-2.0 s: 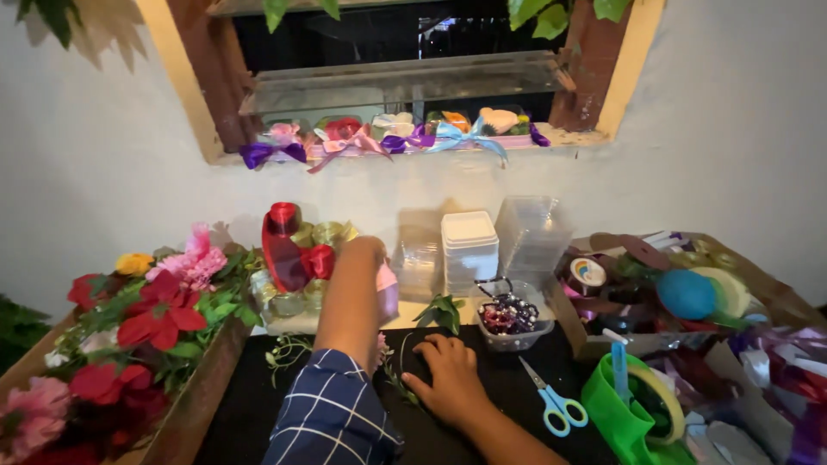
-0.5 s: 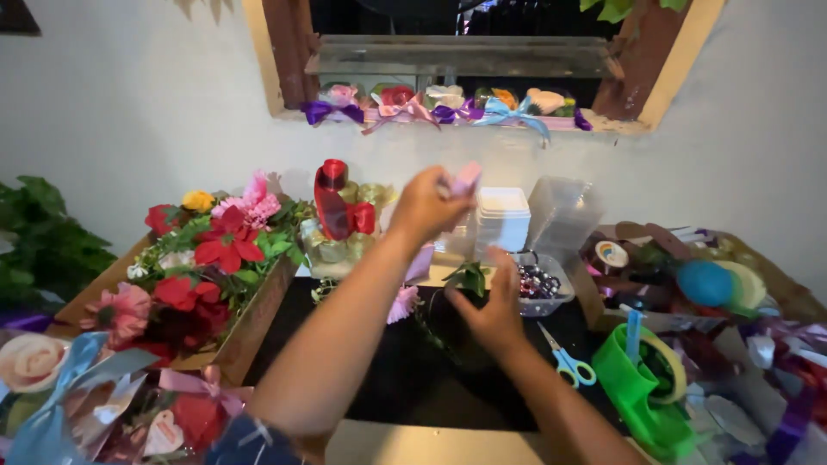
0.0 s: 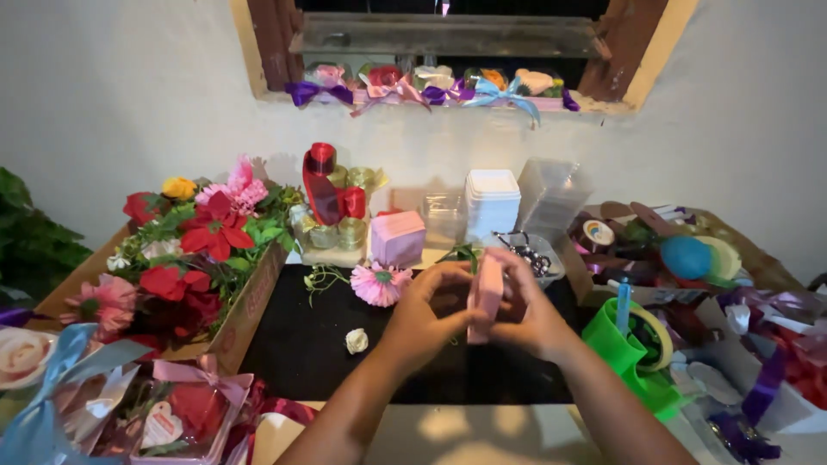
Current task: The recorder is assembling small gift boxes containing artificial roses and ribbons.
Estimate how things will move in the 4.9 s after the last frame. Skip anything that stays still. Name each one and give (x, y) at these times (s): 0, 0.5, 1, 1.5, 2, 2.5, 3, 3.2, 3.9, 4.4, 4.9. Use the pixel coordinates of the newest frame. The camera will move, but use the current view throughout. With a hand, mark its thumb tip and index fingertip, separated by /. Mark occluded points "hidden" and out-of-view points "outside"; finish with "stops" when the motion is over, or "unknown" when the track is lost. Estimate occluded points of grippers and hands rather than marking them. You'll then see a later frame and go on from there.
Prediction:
pink plastic box base: (488, 297) (469, 332) (471, 313) (469, 313) (471, 331) (454, 337) stops
nested pink plastic trays: (479, 296) (458, 334) (463, 317) (461, 319) (426, 290) (423, 247) (376, 245) (375, 251) (389, 259) (398, 265) (398, 265)
left hand: (476, 311)/(471, 287) (469, 353)/(456, 291) (458, 334)/(457, 329) (453, 330)/(452, 334) (406, 305)/(412, 299) (417, 311)/(417, 294) (416, 314)/(416, 312) (419, 314)/(418, 313) (426, 312)/(427, 305) (438, 355)/(435, 343) (446, 348)/(441, 330)
right hand: (480, 330)/(493, 251) (471, 363)/(464, 293) (466, 348)/(476, 283) (471, 347)/(479, 282) (476, 359)/(477, 282) (418, 278)/(435, 214) (398, 266)/(372, 249) (405, 270)/(377, 247) (281, 276)/(271, 264) (216, 334)/(192, 303) (226, 316)/(213, 311)

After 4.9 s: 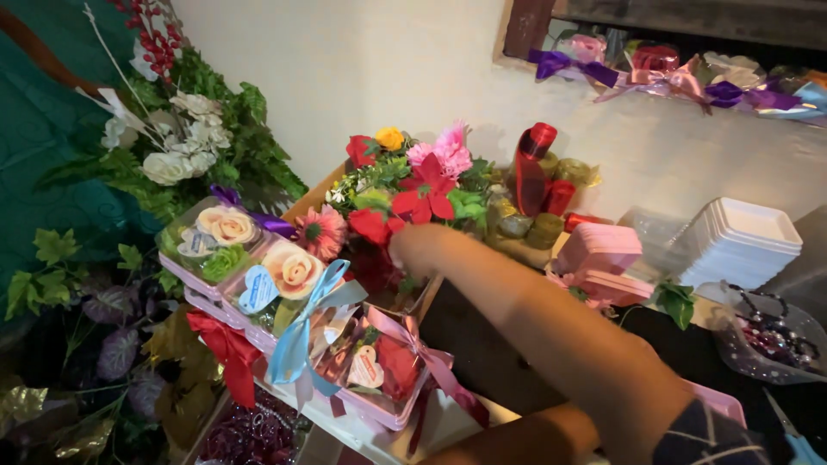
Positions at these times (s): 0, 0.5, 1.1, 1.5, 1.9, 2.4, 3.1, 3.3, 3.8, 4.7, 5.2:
pink plastic box base: (717, 404) (717, 404) (717, 404) (717, 404) (717, 404) (724, 434) (728, 447) (738, 448) stops
dark red poinsettia sprig: (375, 267) (429, 242) (499, 318) (516, 337) stops
green sprig with yellow buds: hidden hidden hidden hidden hidden hidden hidden (745, 335) (720, 390) (671, 358) (692, 355)
left hand: (638, 409)/(636, 385) (659, 372)/(646, 368) (645, 376)/(643, 369) (657, 376)/(650, 367) (681, 381)/(685, 379) (566, 242)/(532, 236) (605, 225)/(608, 211) (708, 322)/(742, 302) (717, 390)/(739, 375) (723, 421)/(730, 410) (735, 424)/(727, 404)
right hand: (421, 279)/(410, 270) (480, 252)/(470, 234) (535, 302)/(514, 289) (594, 323)/(571, 288) (724, 402)/(734, 368) (710, 441)/(707, 400) (719, 432)/(721, 401) (778, 403)/(745, 373) (762, 409)/(753, 397) (729, 419)/(714, 399) (732, 422)/(720, 403)

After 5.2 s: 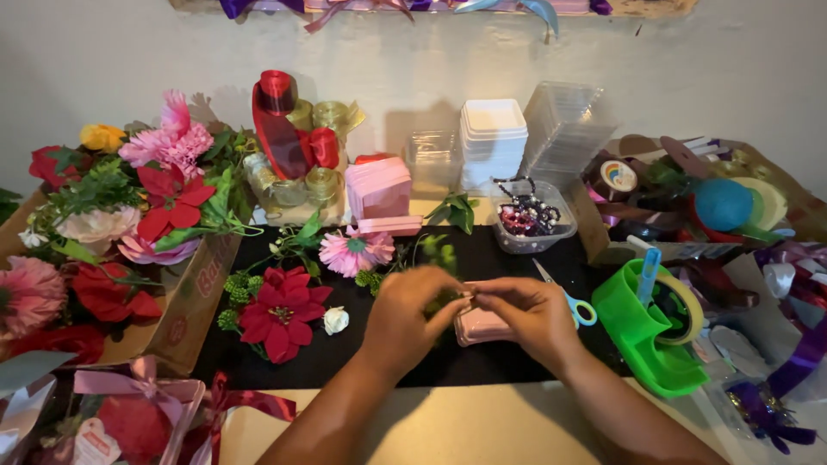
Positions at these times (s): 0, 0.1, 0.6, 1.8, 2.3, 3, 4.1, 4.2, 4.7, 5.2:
pink plastic box base: (486, 322) (486, 322) (486, 322) (486, 322) (486, 322) (510, 315) (517, 320) (519, 321) (519, 323) (513, 320)
green sprig with yellow buds: (437, 258) (447, 272) (455, 269) (480, 298) (496, 294) stops
piece of clear tape: hidden hidden hidden hidden hidden hidden (719, 360) (719, 361) (716, 368) (705, 395)
left hand: (467, 309)/(458, 295) (462, 301)/(441, 260) (458, 297)/(453, 281) (483, 352)/(485, 341) (490, 334)/(483, 322) (497, 336)/(495, 331) (506, 339)/(511, 331) (507, 341)/(513, 331) (509, 341)/(512, 334) (502, 342)/(505, 333)
right hand: (487, 299)/(478, 287) (497, 290)/(492, 276) (493, 299)/(490, 290) (516, 335)/(510, 327) (514, 335)/(509, 334) (608, 284)/(610, 275) (763, 367)/(756, 383) (772, 374)/(760, 393) (727, 386)/(727, 405) (724, 409)/(720, 399)

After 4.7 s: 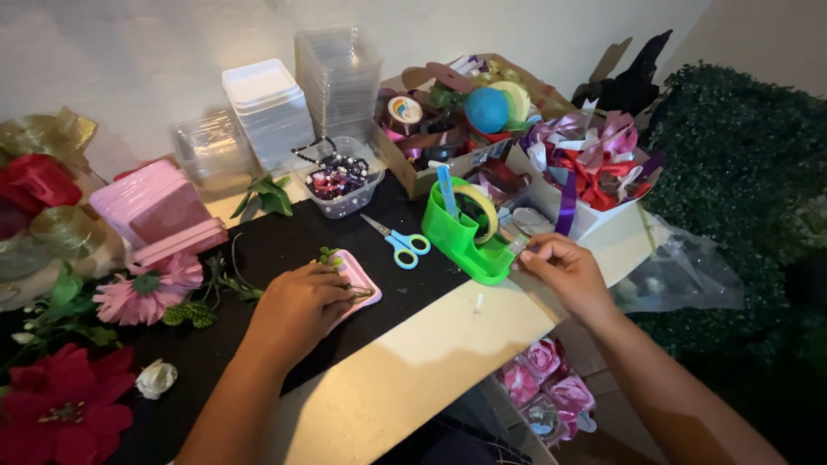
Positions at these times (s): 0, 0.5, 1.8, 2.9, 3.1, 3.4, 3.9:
pink plastic box base: (350, 285) (343, 286) (333, 309) (340, 309) (344, 301) (337, 279) hidden
piece of clear tape: (517, 247) (514, 273) hidden hidden hidden hidden hidden
left hand: (348, 307)/(350, 298) (341, 311)/(341, 302) (330, 303)/(328, 299) (342, 314)/(336, 301) (340, 311)/(335, 297) (340, 311)/(334, 296) (331, 295)/(343, 273)
right hand: (527, 257)/(532, 272) (528, 277)/(525, 270) (329, 317)/(313, 271) (356, 294)/(355, 284) (341, 282)/(346, 269) (376, 318)/(345, 309) (359, 323)/(351, 311)

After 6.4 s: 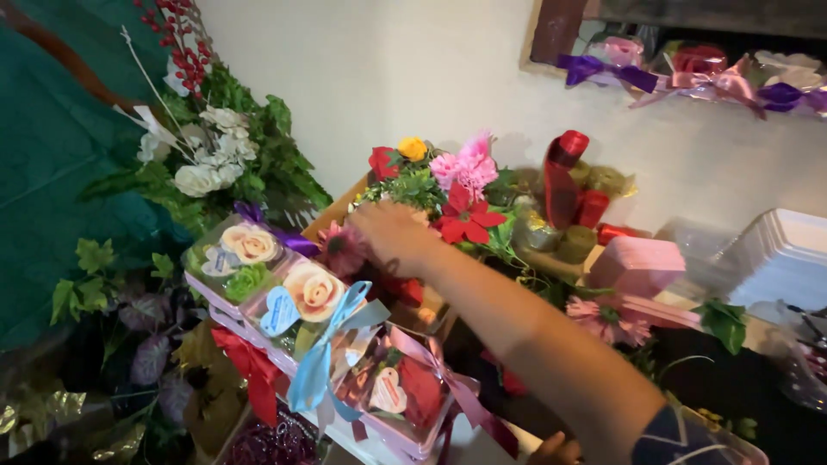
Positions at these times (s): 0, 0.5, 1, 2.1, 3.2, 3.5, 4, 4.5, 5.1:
pink artificial rose: hidden (421, 239) (428, 225) outside outside outside outside outside outside
right hand: (371, 247)/(351, 223) (441, 261)/(440, 240) (432, 244)/(443, 234) outside outside outside outside/(824, 462) outside outside

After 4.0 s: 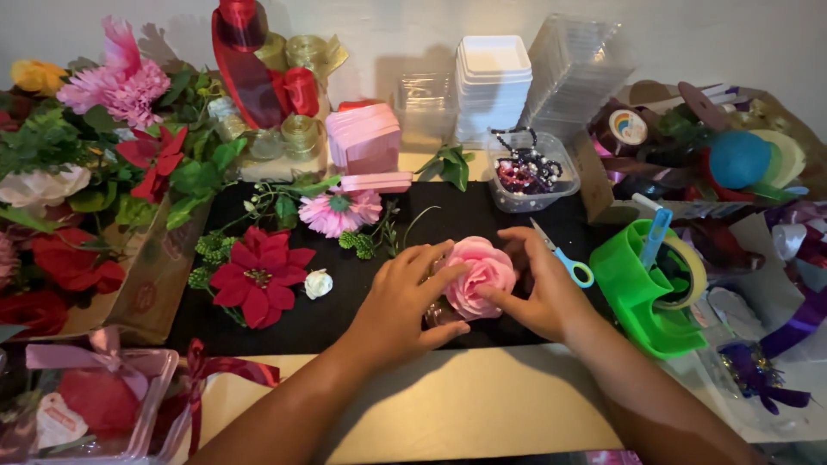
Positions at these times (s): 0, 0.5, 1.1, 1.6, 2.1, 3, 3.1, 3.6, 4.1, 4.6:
pink plastic box base: (446, 311) (447, 309) (452, 310) (444, 323) (448, 333) stops
pink artificial rose: (478, 278) (479, 277) (480, 277) (485, 302) stops
clear plastic box lid: (424, 99) (424, 99) (424, 99) (424, 99) (426, 111) (542, 143) (569, 237) (572, 366) (467, 281) (442, 280)
left hand: (464, 331)/(466, 265) (461, 321)/(465, 270) (454, 340)/(426, 233) (442, 349)/(429, 239) (440, 363)/(434, 244) (438, 365)/(426, 252) (437, 365)/(424, 251) (431, 362)/(417, 241) (410, 283)/(389, 210) (432, 335)/(416, 251)
right hand: (481, 297)/(499, 243) (480, 301)/(490, 252) (485, 291)/(507, 226) (497, 255)/(517, 208) (444, 122)/(433, 112) (586, 123)/(571, 129) (623, 204)/(615, 221) (581, 412)/(578, 315) (497, 337)/(460, 257) (494, 322)/(466, 239)

